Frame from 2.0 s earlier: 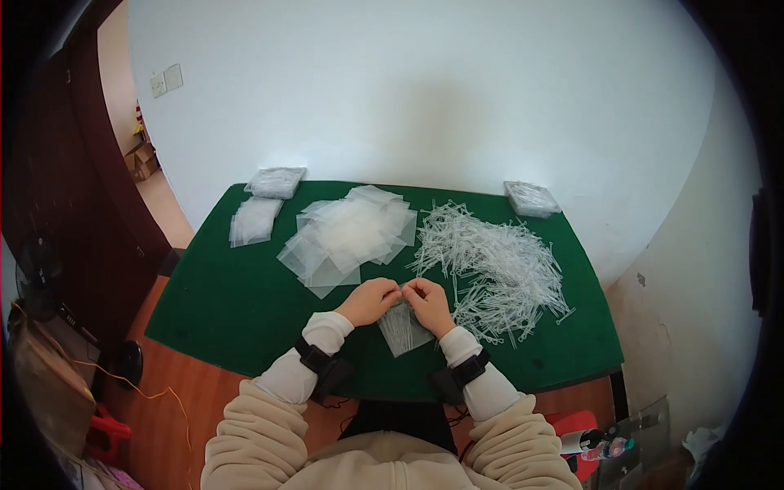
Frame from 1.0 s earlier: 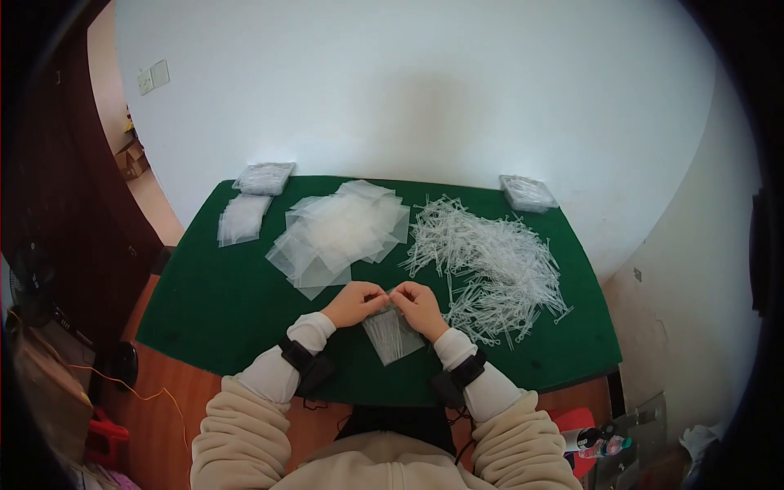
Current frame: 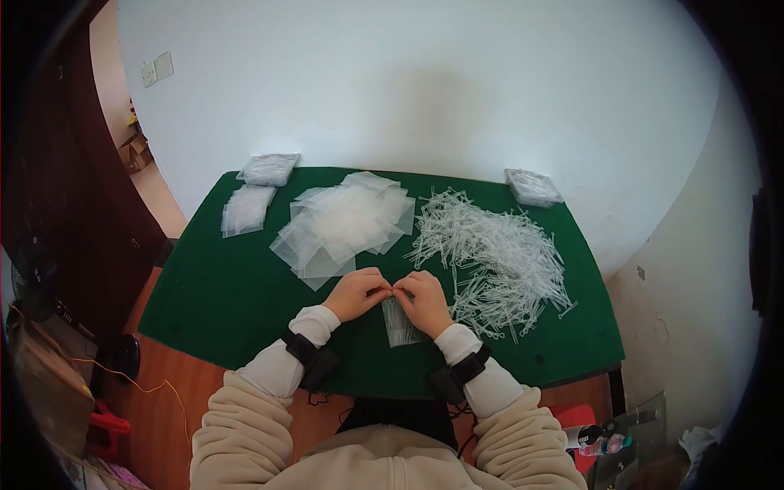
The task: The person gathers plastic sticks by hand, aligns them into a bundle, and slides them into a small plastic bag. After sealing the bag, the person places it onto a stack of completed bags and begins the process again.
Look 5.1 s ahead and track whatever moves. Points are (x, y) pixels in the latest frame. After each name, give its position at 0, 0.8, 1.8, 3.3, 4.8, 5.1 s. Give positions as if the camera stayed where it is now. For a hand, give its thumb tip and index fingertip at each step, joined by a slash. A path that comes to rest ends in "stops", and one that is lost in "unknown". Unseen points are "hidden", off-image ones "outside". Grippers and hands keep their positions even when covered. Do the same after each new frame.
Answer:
small clear zip bag of plastic sticks: (402, 322) (384, 323) (390, 310) (392, 317) (384, 322) (397, 315)
right hand: (396, 292)/(399, 289) (399, 291)/(401, 290) (411, 286)/(411, 286) (406, 292)/(409, 290) (401, 293)/(406, 291) (410, 283)/(413, 281)

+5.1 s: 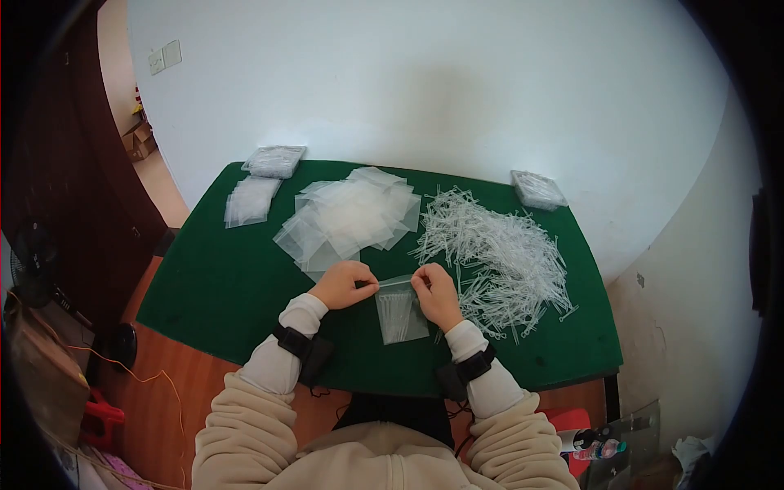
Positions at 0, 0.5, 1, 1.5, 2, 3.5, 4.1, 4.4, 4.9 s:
small clear zip bag of plastic sticks: (401, 311) (400, 321) (395, 276) (405, 278) (405, 278) (394, 268) (303, 239) (243, 213) (252, 212)
left hand: (374, 289)/(371, 288) (388, 297)/(385, 294) (377, 268)/(377, 273) (385, 280)/(384, 284) (387, 281)/(396, 261) (365, 254)/(367, 260) (307, 230)/(310, 236) (226, 208)/(229, 214) (257, 214)/(238, 197)
right hand: (415, 280)/(417, 278) (406, 282)/(406, 280) (412, 275)/(413, 278) (437, 260)/(435, 268) (434, 263)/(430, 270) (411, 277)/(413, 276) (402, 287)/(406, 281) (393, 296)/(397, 290) (392, 295)/(397, 292)

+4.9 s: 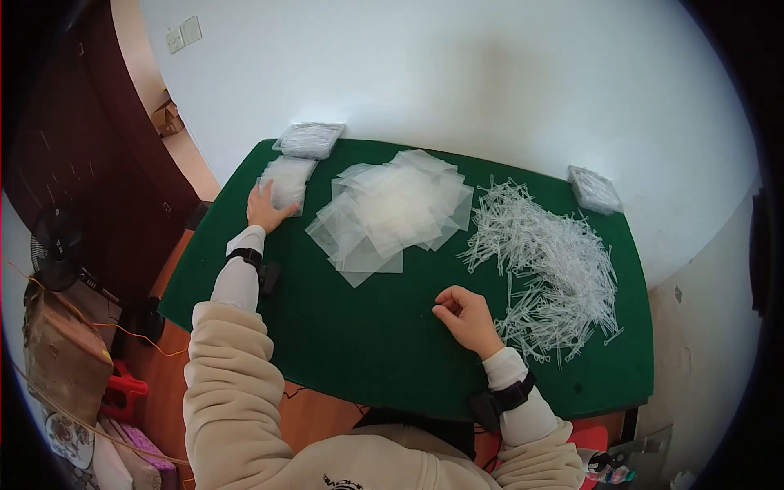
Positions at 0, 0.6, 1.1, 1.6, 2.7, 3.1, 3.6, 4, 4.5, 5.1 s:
left hand: (289, 200)/(268, 180) (296, 193)/(268, 176) (436, 269)/(424, 229) (423, 267)/(419, 250) (428, 275)/(425, 257) (429, 276)/(428, 262) (430, 280)/(430, 267) (431, 284)/(429, 272) (433, 288)/(432, 276) (437, 293)/(437, 285)
right hand: (437, 308)/(442, 304) (482, 286)/(495, 273) (480, 293)/(503, 274) (471, 298)/(475, 287) (502, 250)/(498, 237) (501, 286)/(499, 267) (478, 296)/(476, 286) (474, 295)/(472, 288) (474, 288)/(475, 287) (463, 297)/(464, 293)

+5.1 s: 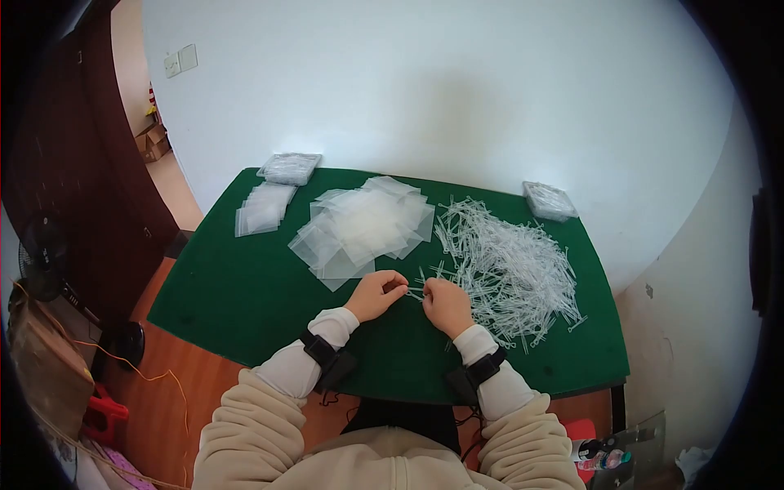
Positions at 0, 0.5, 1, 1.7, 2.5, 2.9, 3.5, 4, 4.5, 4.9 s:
bundle of clear plastic sticks: hidden hidden (411, 295) (387, 273) (386, 272) (407, 296) (408, 306) (403, 290) (384, 272) (383, 269)
clear plastic stick with loop: hidden hidden hidden hidden hidden hidden hidden (434, 298) (418, 291) (420, 287)
left hand: (404, 289)/(404, 284) (391, 267)/(390, 252) (410, 298)/(417, 293) (392, 271)/(403, 272) (391, 272)/(401, 276) (408, 288)/(419, 297) (413, 296)/(422, 307) (410, 288)/(420, 297) (387, 268)/(398, 276) (383, 266)/(393, 273)
right hand: (429, 294)/(429, 290) (429, 285)/(424, 280) (422, 284)/(420, 280) (423, 296)/(427, 296) (424, 281)/(425, 275) (424, 283)/(421, 277) (417, 286)/(416, 281) (434, 277)/(431, 273) (427, 293)/(426, 289) (425, 290)/(427, 289)

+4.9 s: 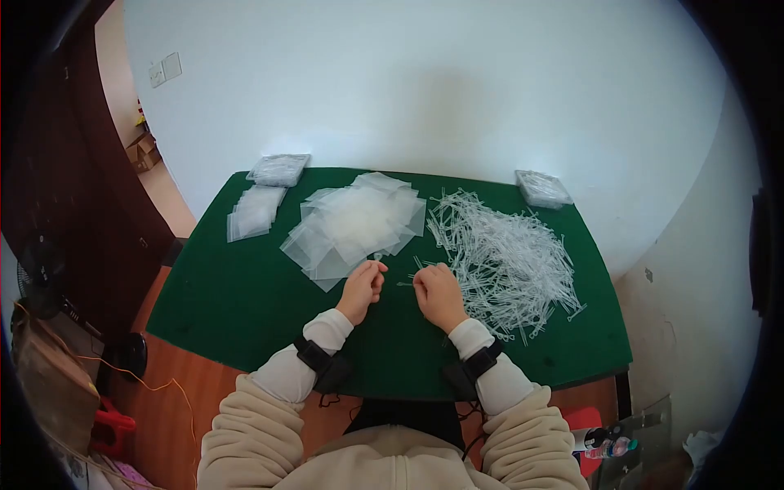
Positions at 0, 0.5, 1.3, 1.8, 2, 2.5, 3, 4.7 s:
bundle of clear plastic sticks: (375, 267) (390, 275) (402, 290) (403, 290) (392, 275) (381, 267) (376, 264) (403, 288)
clear plastic stick with loop: hidden hidden (419, 266) (419, 266) (419, 266) (417, 271) (411, 271) (409, 283)
left hand: (375, 264)/(386, 270) (391, 275)/(400, 282) (404, 285)/(412, 295) (404, 288)/(413, 294) (393, 276)/(402, 281) (381, 267)/(390, 275) (376, 263)/(387, 268) (403, 285)/(411, 293)
right hand: (419, 286)/(420, 285) (416, 280)/(414, 266) (416, 277)/(417, 273) (412, 281)/(413, 274) (423, 275)/(426, 268) (428, 285)/(438, 281) (430, 279)/(434, 279) unknown

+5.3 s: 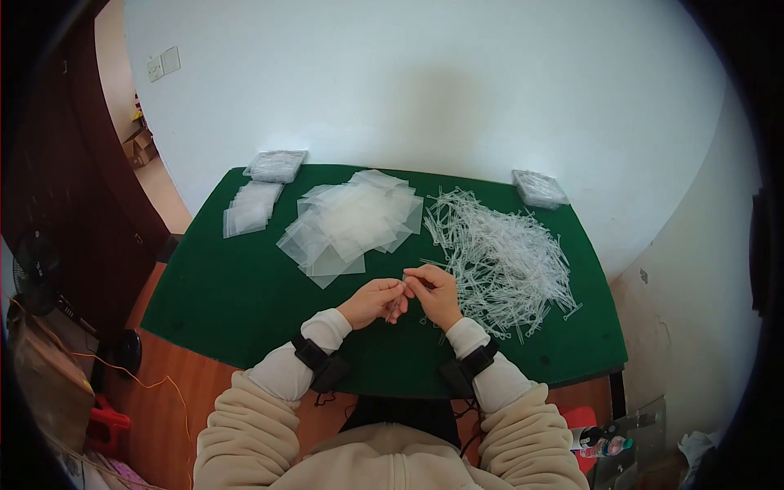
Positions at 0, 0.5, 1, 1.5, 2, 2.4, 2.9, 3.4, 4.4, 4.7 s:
bundle of clear plastic sticks: (399, 292) (389, 278) (378, 264) (379, 264) (380, 266) (378, 272) (397, 288) (398, 289) (390, 273) (390, 273)
clear plastic stick with loop: hidden hidden hidden hidden (422, 278) (409, 291) (404, 286) hidden hidden hidden
right hand: (409, 280)/(407, 270) (423, 286)/(426, 278) (427, 283)/(426, 282) (424, 279)/(422, 271) (424, 272)/(423, 268) (413, 277)/(410, 268) (411, 278)/(412, 271) (411, 277)/(411, 272) (418, 294)/(423, 287) (424, 292)/(424, 292)

